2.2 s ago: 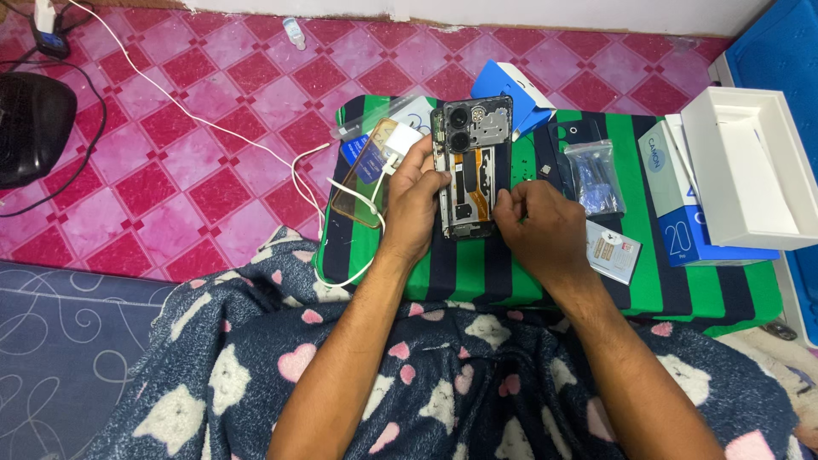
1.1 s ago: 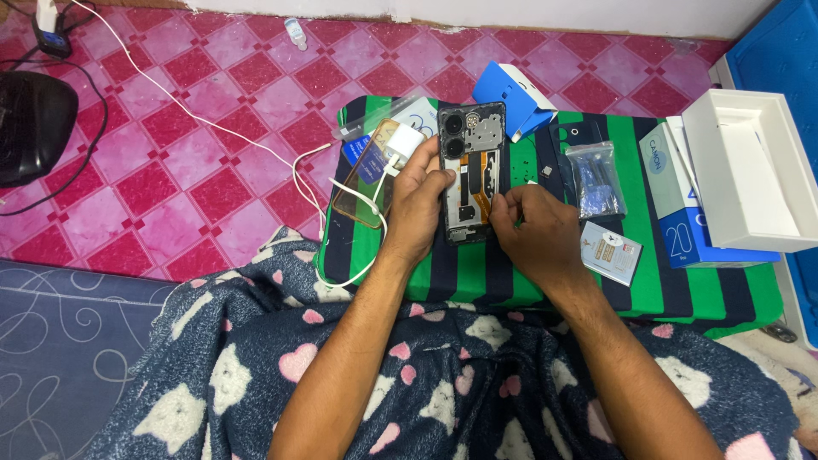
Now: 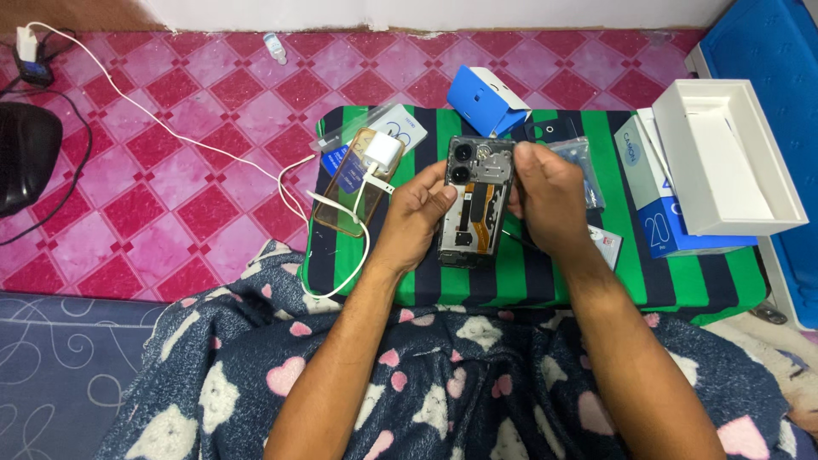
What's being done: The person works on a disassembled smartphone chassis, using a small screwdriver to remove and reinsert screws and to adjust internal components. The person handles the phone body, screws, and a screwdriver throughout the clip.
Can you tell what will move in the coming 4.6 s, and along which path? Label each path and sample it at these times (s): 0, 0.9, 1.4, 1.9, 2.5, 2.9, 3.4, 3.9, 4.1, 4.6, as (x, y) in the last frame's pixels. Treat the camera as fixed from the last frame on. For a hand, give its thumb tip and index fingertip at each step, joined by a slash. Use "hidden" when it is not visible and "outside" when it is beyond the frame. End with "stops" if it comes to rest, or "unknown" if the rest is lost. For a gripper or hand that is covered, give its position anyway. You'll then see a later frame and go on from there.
opened smartphone chassis: (474, 202) (468, 220) (454, 222) (445, 219) (444, 207) (467, 177) (448, 169) (465, 135) (482, 120) (508, 153)
left hand: (455, 187)/(467, 161) (440, 162)/(458, 166) (425, 151)/(441, 168) (409, 144)/(428, 165) (394, 139)/(420, 157) (433, 161)/(443, 186) (415, 154)/(426, 176) (440, 173)/(450, 187) (460, 181)/(460, 198) (433, 175)/(429, 159)
right hand: (520, 147)/(503, 177) (491, 160)/(480, 174) (480, 178)/(482, 209) (474, 205)/(468, 225) (473, 203)/(456, 221) (498, 180)/(475, 197) (478, 197)/(481, 232) (494, 183)/(495, 214) (496, 181)/(489, 205) (541, 158)/(580, 109)

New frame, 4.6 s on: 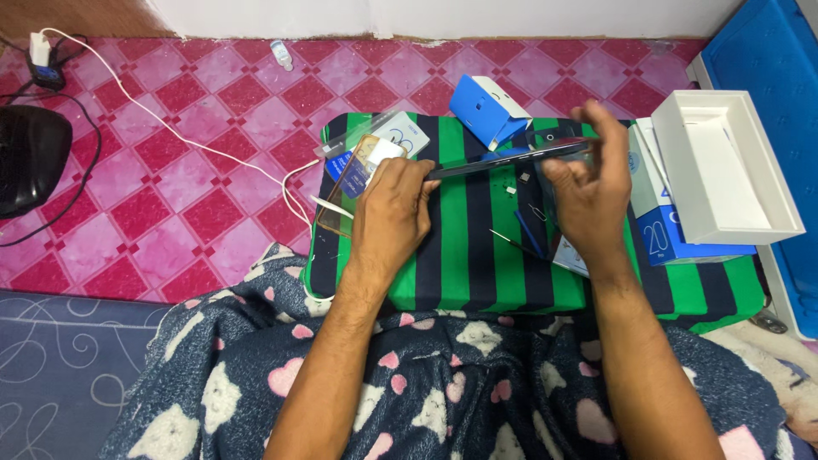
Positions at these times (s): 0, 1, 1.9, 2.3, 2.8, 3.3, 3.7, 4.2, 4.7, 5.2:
opened smartphone chassis: (509, 158) (469, 198) (470, 195) (472, 194) (480, 177) (480, 180) (479, 176) (472, 193) (487, 182) (482, 171)
left hand: (434, 180)/(431, 164) (467, 214)/(464, 189) (457, 211)/(448, 191) (452, 205)/(448, 192) (410, 169)/(439, 176) (422, 185)/(440, 199) (421, 187)/(440, 199) (424, 195)/(446, 206) (460, 239)/(455, 197) (473, 242)/(461, 202)
right hand: (542, 163)/(580, 115) (474, 204)/(481, 186) (491, 196)/(507, 173) (495, 192)/(506, 180) (541, 162)/(516, 176) (552, 156)/(533, 166) (543, 157)/(523, 173) (539, 157)/(522, 185) (514, 184)/(502, 203) (492, 194)/(491, 216)

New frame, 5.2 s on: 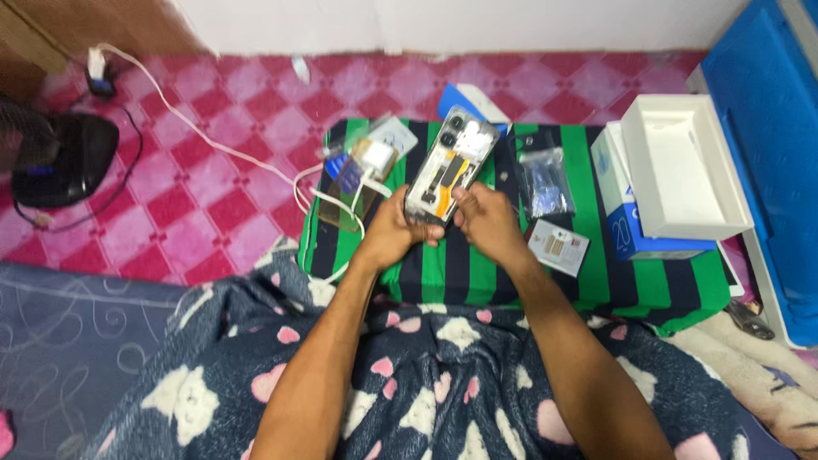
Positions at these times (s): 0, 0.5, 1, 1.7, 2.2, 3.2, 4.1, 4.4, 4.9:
opened smartphone chassis: (450, 169) (434, 163) (432, 163) (420, 171) (400, 182) (420, 192) (412, 214) stops
left hand: (441, 232)/(433, 197) (426, 218)/(424, 196) (426, 218)/(426, 198) (420, 203)/(422, 182) (403, 171)/(416, 166) (402, 185)/(420, 191) (421, 194)/(427, 191) (421, 201)/(426, 195) (423, 202)/(427, 197)
right hand: (458, 189)/(458, 210) (438, 210)/(444, 219) (436, 212)/(449, 226) (437, 223)/(448, 237) (434, 235)/(439, 238) (450, 201)/(445, 201) (484, 178)/(485, 175) (473, 184)/(476, 183) (470, 185)/(478, 185)

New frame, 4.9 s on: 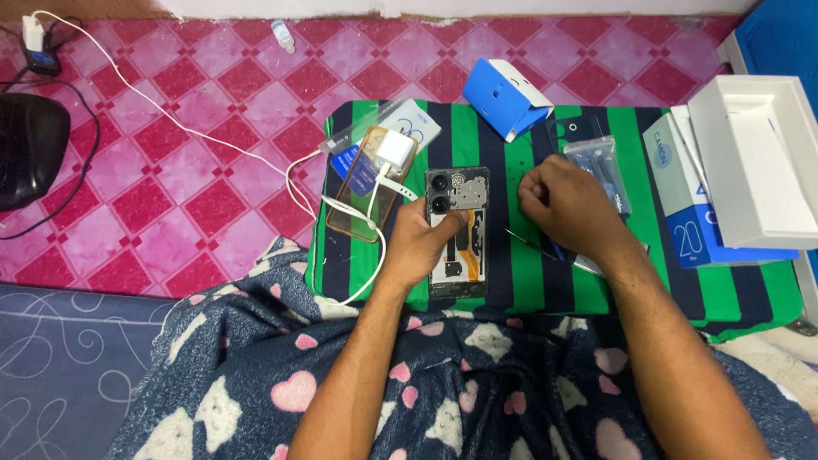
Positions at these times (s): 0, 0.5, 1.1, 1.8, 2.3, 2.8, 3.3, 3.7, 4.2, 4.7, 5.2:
opened smartphone chassis: (458, 233) (463, 241) (461, 249) stops
small black screwdriver: (529, 243) (529, 243) (529, 243) (525, 245) (523, 246) (536, 214) (542, 198) (539, 209) (535, 215) (520, 195) hidden
tiny screw: hidden (502, 185) (503, 195) (493, 211) (479, 214) (480, 207) (491, 212) (498, 226) (502, 232) (497, 207) hidden
left hand: (464, 215)/(468, 208) (469, 225)/(473, 206) (465, 224)/(441, 179) (486, 217)/(487, 211) (468, 214)/(467, 210) (466, 213)/(474, 200) (479, 229)/(484, 214) (488, 231)/(489, 216) (493, 236)/(491, 222) (493, 211)/(491, 196) (492, 196)/(493, 175)
right hand: (522, 193)/(530, 193) (506, 185)/(505, 182) (506, 196)/(508, 199) (498, 213)/(502, 203) (528, 255)/(533, 249) (535, 222)/(541, 214) (549, 196)/(539, 189) (549, 200)/(537, 200) (536, 211)/(527, 212) (513, 192)/(510, 177) (507, 179)/(504, 165)

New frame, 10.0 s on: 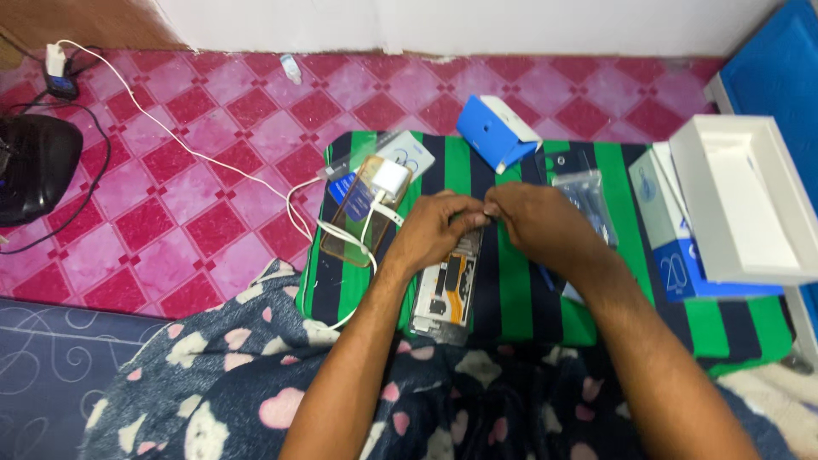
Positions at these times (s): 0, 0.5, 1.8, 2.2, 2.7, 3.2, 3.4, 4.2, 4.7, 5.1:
left hand: (485, 219)/(487, 208) (487, 217)/(491, 202) (481, 215)/(488, 204) (471, 206)/(483, 199) (466, 221)/(485, 209) stops

